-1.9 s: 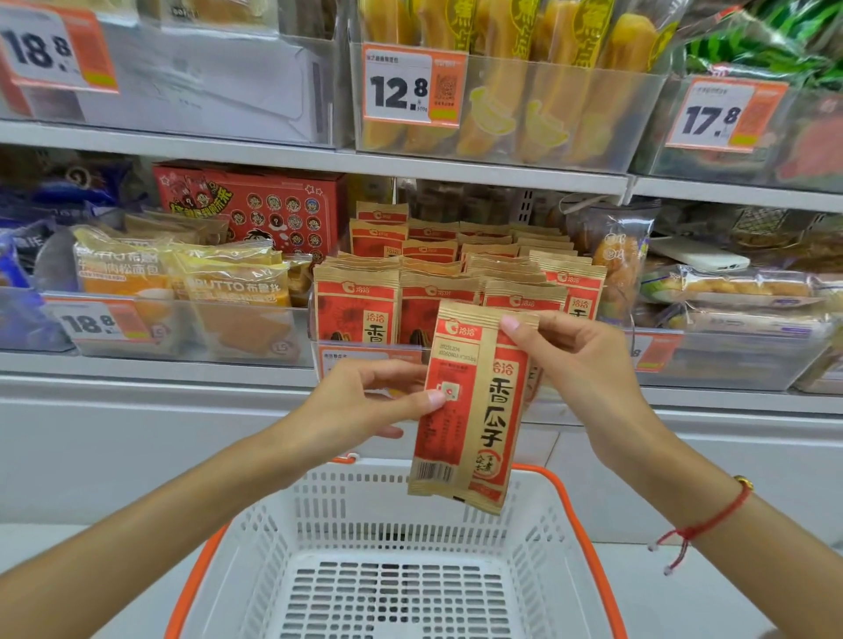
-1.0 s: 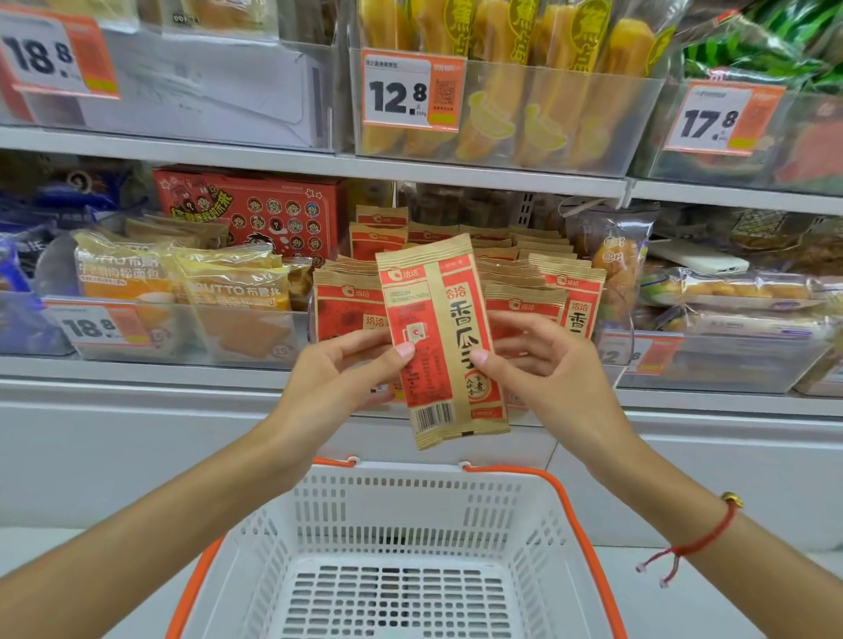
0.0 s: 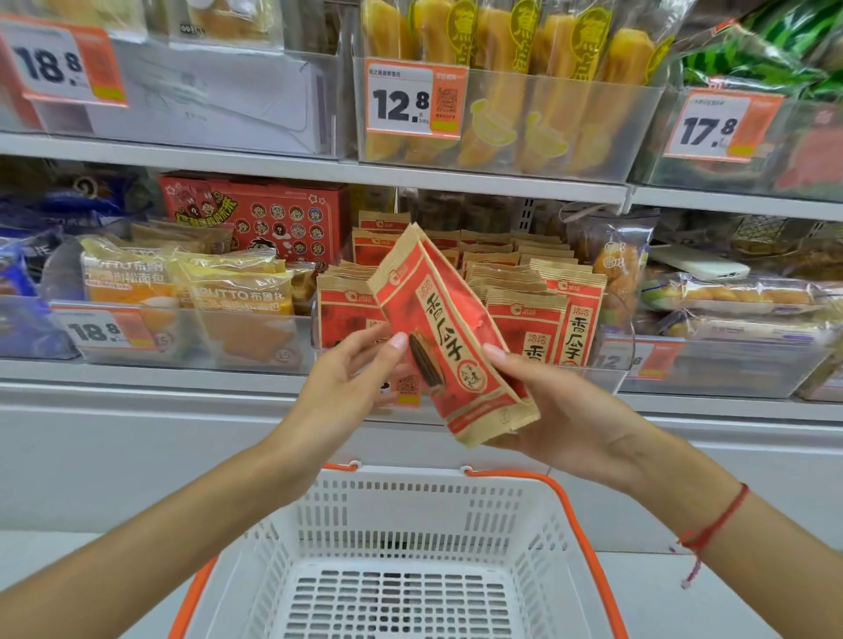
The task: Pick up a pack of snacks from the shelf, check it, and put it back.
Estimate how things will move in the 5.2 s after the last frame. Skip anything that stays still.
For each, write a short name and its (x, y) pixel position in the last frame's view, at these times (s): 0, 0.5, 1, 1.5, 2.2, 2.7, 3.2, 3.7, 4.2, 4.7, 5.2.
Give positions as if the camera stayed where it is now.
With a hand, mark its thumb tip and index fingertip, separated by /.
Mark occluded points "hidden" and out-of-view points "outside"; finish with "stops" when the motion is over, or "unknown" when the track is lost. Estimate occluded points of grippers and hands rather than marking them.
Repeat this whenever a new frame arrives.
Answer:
red and tan sunflower seed pack: (450, 337) (435, 359) (440, 269) (429, 284) (444, 328) (439, 358) stops
red and tan sunflower seed pack: hidden hidden hidden hidden hidden hidden hidden hidden (437, 289) (443, 269) (444, 201)
left hand: (405, 334)/(406, 319) (409, 346)/(408, 324) (430, 268)/(420, 242) (400, 259)/(398, 252) (420, 281)/(416, 235) (437, 304)/(430, 302) (411, 267)/(427, 259) (420, 258)/(431, 254) (426, 278)/(429, 253) (431, 263)/(430, 233) (428, 207)/(423, 190)
right hand: (470, 355)/(439, 353) (480, 359)/(462, 348) (477, 295)/(486, 248) (456, 309)/(479, 238) (477, 267)/(476, 226) (462, 303)/(464, 306) (441, 284)/(441, 276) (441, 276)/(438, 263) (447, 309)/(446, 285) (462, 236)/(461, 241) (468, 239)/(471, 210)

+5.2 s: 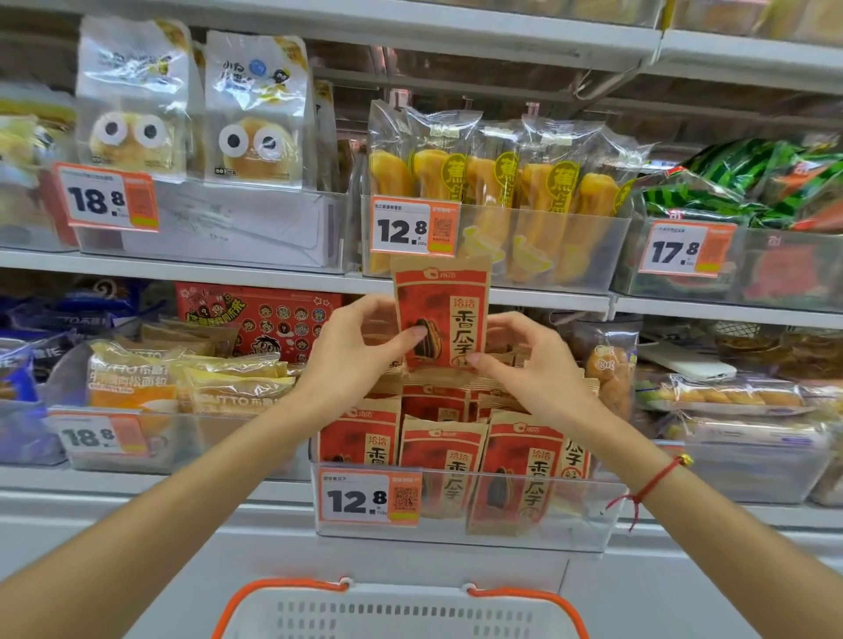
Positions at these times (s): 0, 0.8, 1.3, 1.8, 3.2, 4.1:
red and tan sunflower seed pack: (441, 320) (430, 452) (453, 493) (457, 506) (424, 437) (438, 463)
left hand: (426, 327)/(421, 312) (406, 463)/(408, 425) (428, 500)/(432, 452) (428, 508)/(435, 480) (423, 459)/(381, 405) (407, 472)/(438, 459)
right hand: (464, 354)/(467, 327) (455, 494)/(458, 448) (496, 457)/(489, 455) (502, 448)/(489, 445) (454, 504)/(466, 453) (444, 536)/(470, 418)

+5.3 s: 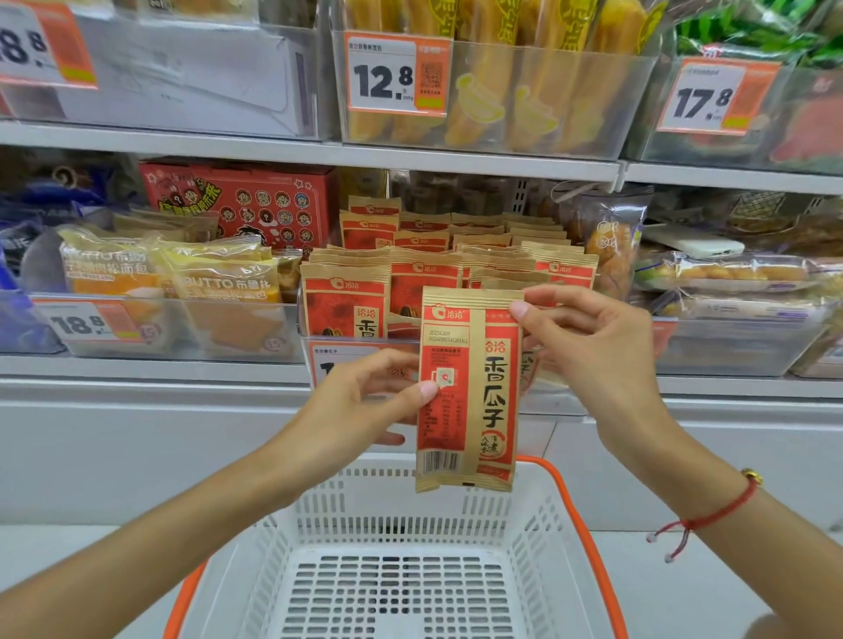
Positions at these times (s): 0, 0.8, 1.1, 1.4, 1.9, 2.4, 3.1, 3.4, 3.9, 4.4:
red and tan sunflower seed pack: (469, 390) (402, 305) (404, 303) (425, 314) (438, 346) (434, 336) (385, 218) (388, 213) (425, 288) (428, 294)
left hand: (435, 382)/(442, 363) (374, 311)/(378, 298) (380, 318)/(383, 298) (421, 343)/(408, 309) (402, 336)/(412, 317) (401, 334)/(397, 303) (346, 217)/(346, 208) (350, 205)/(344, 198) (409, 263)/(406, 265) (423, 333)/(416, 252)
right hand: (515, 301)/(521, 291) (476, 351)/(466, 311) (477, 356)/(468, 302) (410, 397)/(469, 281) (465, 366)/(424, 352) (496, 325)/(471, 331) (432, 238)/(433, 197) (426, 244)/(433, 215) (453, 261)/(446, 245) (437, 350)/(444, 281)

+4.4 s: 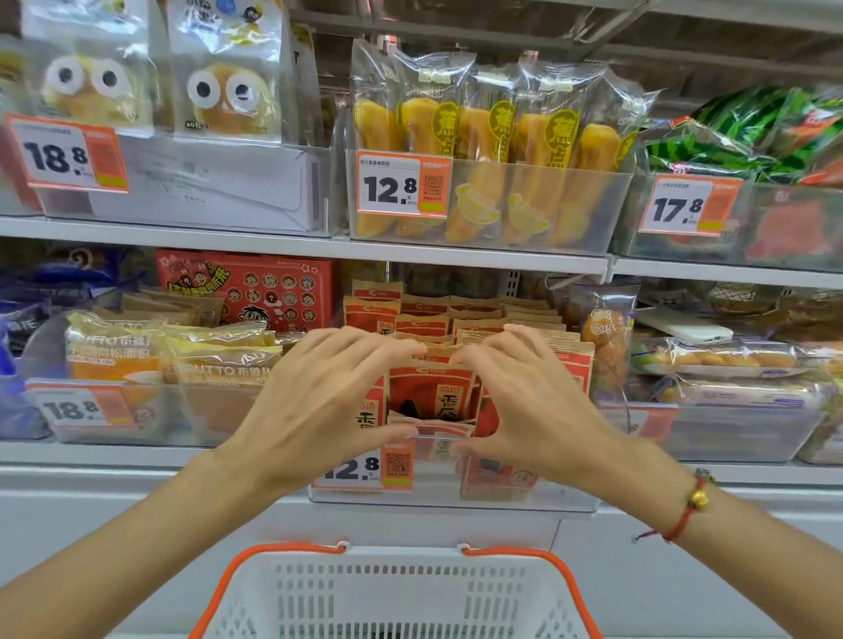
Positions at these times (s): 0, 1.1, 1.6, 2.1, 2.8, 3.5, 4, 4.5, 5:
red and tan sunflower seed pack: (432, 455) (430, 432) (432, 430) (432, 430) (432, 430) (432, 430) hidden hidden hidden
red and tan sunflower seed pack: hidden hidden hidden (425, 350) (428, 338) (437, 269) (443, 416) (452, 465) (420, 410)
left hand: (428, 434)/(420, 350) (434, 384)/(421, 367) (418, 342)/(418, 325) (421, 328)/(413, 324) (421, 306)/(416, 300) (411, 237)/(414, 217) (415, 422)/(414, 389) (428, 472)/(426, 441) (395, 426)/(393, 398)
right hand: (440, 447)/(447, 374) (448, 388)/(436, 363) (432, 347)/(435, 345) (432, 338)/(434, 324) (441, 315)/(441, 305) (463, 254)/(475, 222) (457, 422)/(478, 369) (484, 409)/(486, 402) (459, 458)/(457, 411)

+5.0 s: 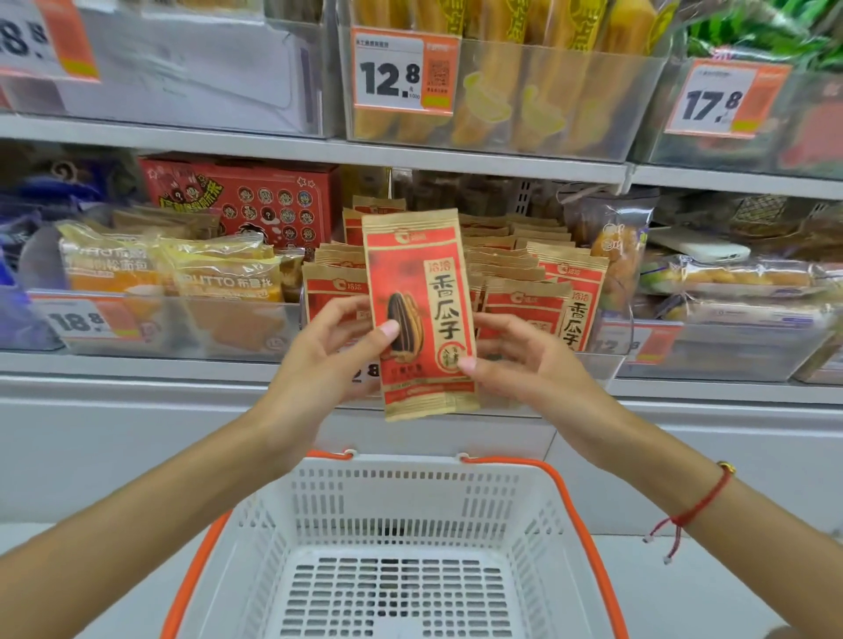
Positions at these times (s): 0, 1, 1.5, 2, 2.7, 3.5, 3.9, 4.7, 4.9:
red and tan sunflower seed pack: (421, 314) (409, 290) (427, 327) (447, 378) (441, 345) (431, 318) (447, 320) (536, 174) (541, 152)
left hand: (396, 327)/(394, 303) (444, 312)/(423, 283) (410, 321)/(435, 306) (423, 366)/(436, 346) (402, 334)/(410, 317) (432, 334)/(417, 306) (407, 321)/(406, 298) (397, 199)/(415, 185) (421, 221)/(431, 215)
right hand: (460, 359)/(459, 316) (439, 360)/(451, 299) (443, 329)/(458, 275) (488, 316)/(489, 312) (469, 332)/(480, 296) (410, 385)/(454, 285) (485, 321)/(432, 329) (556, 174)/(552, 167) (553, 163)/(552, 160)

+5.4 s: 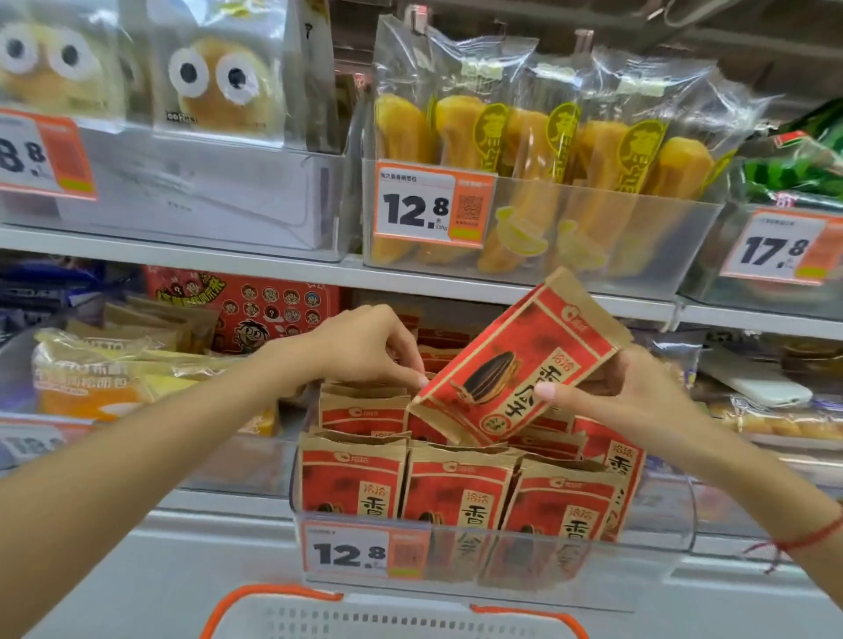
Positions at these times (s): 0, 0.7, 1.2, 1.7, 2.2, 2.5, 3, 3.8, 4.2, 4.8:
red and tan sunflower seed pack: (519, 365) (446, 393) (448, 417) (451, 436) stops
red and tan sunflower seed pack: hidden hidden hidden hidden (454, 403) (447, 401) (446, 398) (448, 400) (458, 376) (483, 284)
left hand: (431, 381)/(425, 383) (441, 362)/(450, 352) (445, 389)/(444, 381) (444, 414)/(450, 410) (434, 391)/(440, 381) (425, 389)/(437, 370) (438, 361)/(430, 359) (446, 376)/(438, 369) (448, 367)/(442, 356) (453, 334)/(445, 284)
right hand: (535, 393)/(537, 374) (468, 390)/(451, 371) (464, 397)/(459, 381) (473, 421)/(469, 419) (482, 398)/(475, 387) (457, 379)/(466, 382) (468, 363)/(467, 368) (456, 386)/(476, 379) (481, 338)/(500, 339) (509, 297)/(527, 278)

